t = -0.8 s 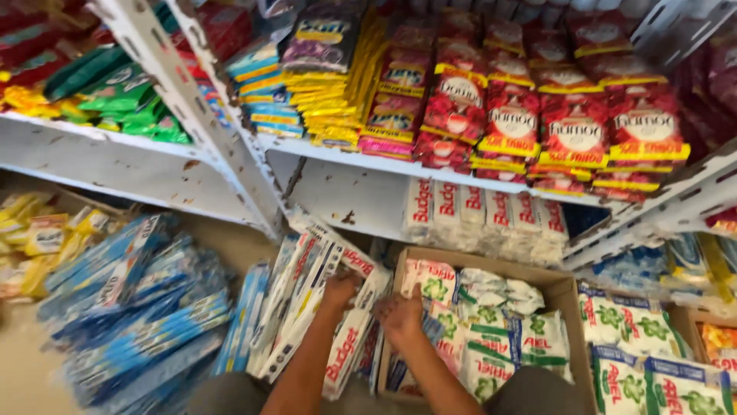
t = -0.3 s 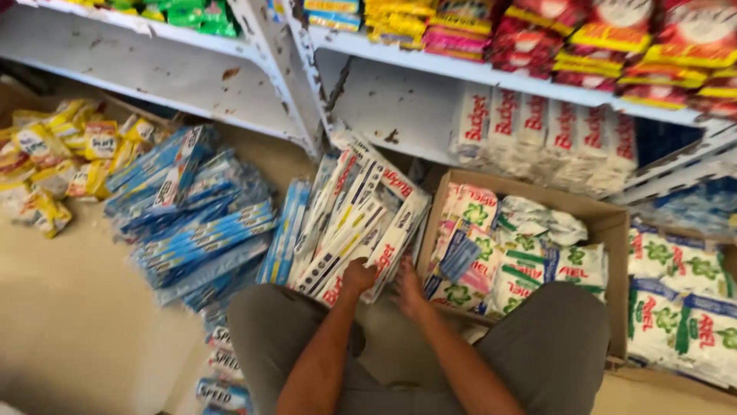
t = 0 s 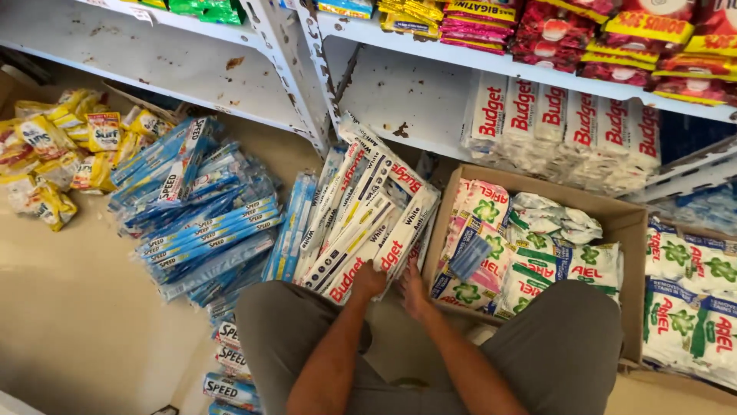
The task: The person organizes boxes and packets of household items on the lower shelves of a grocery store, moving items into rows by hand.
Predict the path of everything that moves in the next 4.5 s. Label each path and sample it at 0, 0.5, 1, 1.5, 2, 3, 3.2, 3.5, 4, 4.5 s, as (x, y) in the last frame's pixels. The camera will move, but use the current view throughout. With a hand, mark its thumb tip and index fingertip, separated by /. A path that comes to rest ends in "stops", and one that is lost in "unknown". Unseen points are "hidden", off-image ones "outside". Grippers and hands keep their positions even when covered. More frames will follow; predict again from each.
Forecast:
white Budget detergent bar pack: (403, 240) (402, 233) (404, 232) (410, 236) (404, 216) (509, 114) (502, 116) (506, 107) (502, 101) (503, 100)
left hand: (383, 271)/(369, 260) (381, 272)/(367, 258) (381, 273)/(369, 263) (387, 263)/(384, 251) (384, 238)/(388, 230) (487, 138)/(487, 125) (483, 142)/(476, 130) (483, 150)/(483, 126) (484, 132)/(486, 107) (488, 124)/(488, 99)
right hand: (416, 261)/(400, 266) (406, 262)/(389, 269) (405, 263)/(386, 266) (396, 266)/(387, 267) (413, 233)/(401, 230) (516, 159)/(500, 152) (514, 158)/(498, 152) (513, 151)/(495, 147) (499, 144)/(497, 138) (500, 138)/(497, 136)

